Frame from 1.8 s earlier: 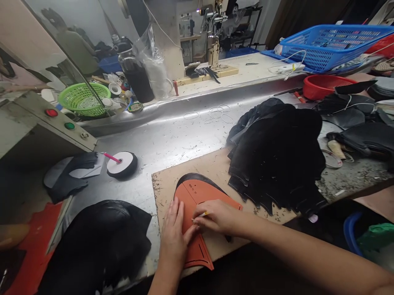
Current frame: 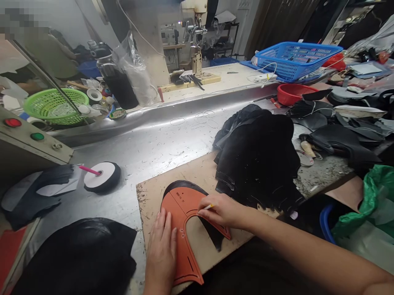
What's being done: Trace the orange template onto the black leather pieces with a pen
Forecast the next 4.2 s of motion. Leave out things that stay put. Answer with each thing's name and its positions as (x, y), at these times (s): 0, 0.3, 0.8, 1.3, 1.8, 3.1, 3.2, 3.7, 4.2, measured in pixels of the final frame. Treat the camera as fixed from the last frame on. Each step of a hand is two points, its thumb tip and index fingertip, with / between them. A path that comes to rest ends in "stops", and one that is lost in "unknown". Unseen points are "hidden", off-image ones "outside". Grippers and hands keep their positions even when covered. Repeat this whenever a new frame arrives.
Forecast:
orange shoe-upper template: (183, 210) (184, 210) (188, 212) (188, 212) (188, 208) (185, 210) (186, 211) (241, 155) (191, 207)
white and yellow marking pen: (206, 207) (209, 205) (202, 259) (211, 274) (239, 222) (194, 188) (195, 187) (270, 141) (208, 191)
black U-shaped leather piece: (182, 184) (182, 184) (182, 184) (182, 184) (182, 184) (177, 185) (177, 186) (210, 160) hidden
black U-shaped leather piece: hidden hidden hidden hidden hidden hidden hidden (188, 201) (169, 190)
left hand: (174, 230)/(171, 210) (174, 230)/(171, 211) (175, 230)/(173, 213) (175, 231)/(173, 214) (175, 227)/(172, 209) (172, 230)/(170, 213) (172, 229)/(170, 212) (168, 235)/(165, 217) (156, 232)/(156, 214)
right hand: (199, 212)/(199, 213) (202, 210)/(202, 213) (193, 270)/(186, 271) (202, 286)/(199, 289) (233, 226)/(229, 231) (188, 195)/(191, 192) (186, 194)/(191, 191) (251, 145)/(252, 145) (200, 188)/(200, 186)

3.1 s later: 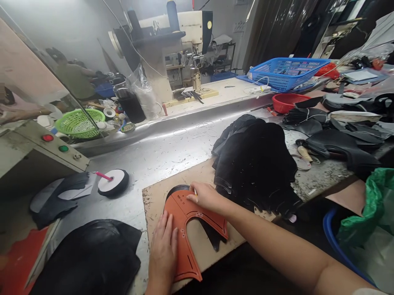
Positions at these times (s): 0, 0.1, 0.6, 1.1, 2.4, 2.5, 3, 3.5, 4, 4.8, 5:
orange shoe-upper template: (187, 211) (187, 212) (234, 159) (191, 208) (186, 206) (186, 206) (188, 207) (186, 209) (187, 211) (186, 207) (185, 206)
white and yellow marking pen: (195, 191) (195, 190) (257, 146) (206, 194) (202, 201) (202, 205) (204, 207) (198, 229) (181, 261) (189, 218) (186, 219)
black U-shaped leather piece: (179, 188) (179, 189) (208, 165) hidden hidden hidden hidden hidden hidden hidden hidden
black U-shaped leather piece: hidden hidden (189, 203) (172, 192) stops
left hand: (174, 229)/(173, 214) (174, 229)/(173, 213) (170, 233)/(168, 217) (160, 229)/(160, 214) (173, 219)/(175, 203) (173, 219)/(175, 203) (174, 220)/(176, 205) (174, 222)/(178, 209) stops
right hand: (188, 197)/(192, 195) (187, 196)/(192, 194) (241, 151)/(243, 151) (199, 190)/(199, 189) (199, 203)/(194, 200) (199, 204)/(194, 200) (199, 205)/(195, 201) (187, 232)/(179, 228) (173, 267)/(174, 269) (181, 223)/(180, 225) (180, 222)/(179, 223)

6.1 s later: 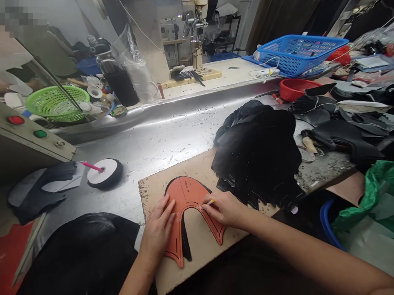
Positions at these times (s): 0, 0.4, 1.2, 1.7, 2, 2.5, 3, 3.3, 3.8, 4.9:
orange shoe-upper template: (187, 201) (188, 199) (189, 200) (185, 200) (251, 141) (188, 200) stops
white and yellow marking pen: (209, 202) (231, 223) (207, 178) (201, 184) (285, 130) (201, 180) (200, 190) (200, 189) (201, 190) (186, 215)
black U-shaped leather piece: (171, 182) (171, 182) (171, 182) (200, 165) (217, 155) hidden hidden hidden hidden hidden
black U-shaped leather piece: hidden hidden hidden hidden (188, 194) (168, 186) hidden hidden hidden hidden
left hand: (173, 214)/(176, 200) (174, 212)/(176, 199) (171, 213)/(174, 200) (167, 215)/(168, 199) (168, 218)/(171, 206) (167, 217)/(167, 200) (173, 215)/(172, 198) (173, 215)/(173, 199) stops
right hand: (204, 205)/(202, 208) (225, 226)/(223, 233) (201, 179)/(197, 176) (192, 184)/(192, 186) (268, 126)/(266, 129) (195, 181)/(191, 178) (196, 192)/(190, 189) (196, 191)/(190, 189) (198, 191)/(191, 188) (181, 219)/(181, 220)

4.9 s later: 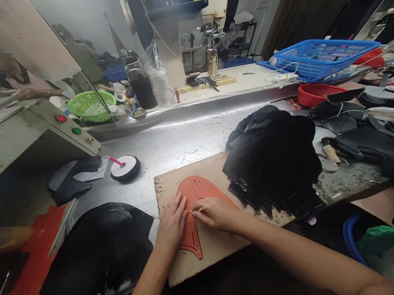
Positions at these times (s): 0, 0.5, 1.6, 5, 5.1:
orange shoe-upper template: (198, 197) (200, 199) hidden hidden (251, 178)
white and yellow marking pen: (198, 211) (196, 241) (224, 194) hidden (287, 162)
right hand: (193, 213)/(193, 215) (185, 250)/(184, 250) (217, 196)/(215, 200) unknown

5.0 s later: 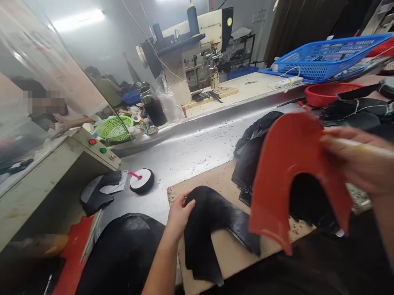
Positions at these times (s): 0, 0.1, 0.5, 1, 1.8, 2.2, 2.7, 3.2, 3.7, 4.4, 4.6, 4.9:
orange shoe-upper template: hidden (258, 185) (212, 215) (209, 211) (210, 212) (210, 210) (210, 212) (211, 211) (211, 211) (212, 214) stops
white and yellow marking pen: hidden (292, 168) (224, 193) (225, 201) (230, 197) (214, 221) (215, 227) (220, 221) (234, 210) (232, 214) (215, 260) (217, 268)
black U-shaped leather piece: (211, 211) (206, 210) (201, 189) stops
left hand: (195, 198)/(194, 191) (194, 197)/(192, 191) (199, 225)/(196, 208) (199, 224)/(198, 207) (199, 223)/(200, 209) stops

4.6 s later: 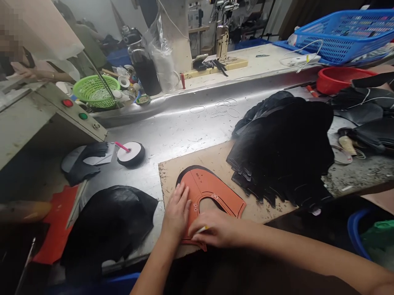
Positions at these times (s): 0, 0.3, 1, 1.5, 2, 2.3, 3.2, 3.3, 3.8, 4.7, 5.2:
orange shoe-upper template: (202, 191) (202, 191) (203, 187) (202, 186) (199, 187) (201, 189) (264, 142) (217, 177) (199, 188) stops
white and yellow marking pen: (201, 230) (202, 237) (251, 207) (239, 177) (212, 171) (219, 176) (320, 129) (240, 155) (212, 179) (211, 178) (206, 197)
black U-shaped leather piece: hidden hidden hidden hidden hidden hidden (201, 181) (185, 180) (191, 166) stops
left hand: (188, 200)/(190, 186) (188, 200)/(190, 187) (189, 197)/(190, 182) (189, 197)/(190, 183) (186, 199)/(188, 186) (182, 199)/(177, 182) (182, 198)/(184, 189) (175, 196)/(177, 187) (186, 201)/(187, 186) (187, 202)/(189, 187) (188, 202)/(189, 189)
right hand: (194, 236)/(191, 238) (193, 244)/(190, 245) (243, 211)/(240, 217) (227, 174)/(221, 174) (205, 174)/(205, 172) (206, 174)/(206, 175) (281, 127)/(281, 127) (229, 156)/(230, 156) (208, 179)/(202, 177) (207, 178)/(202, 177) (200, 199)/(195, 200)

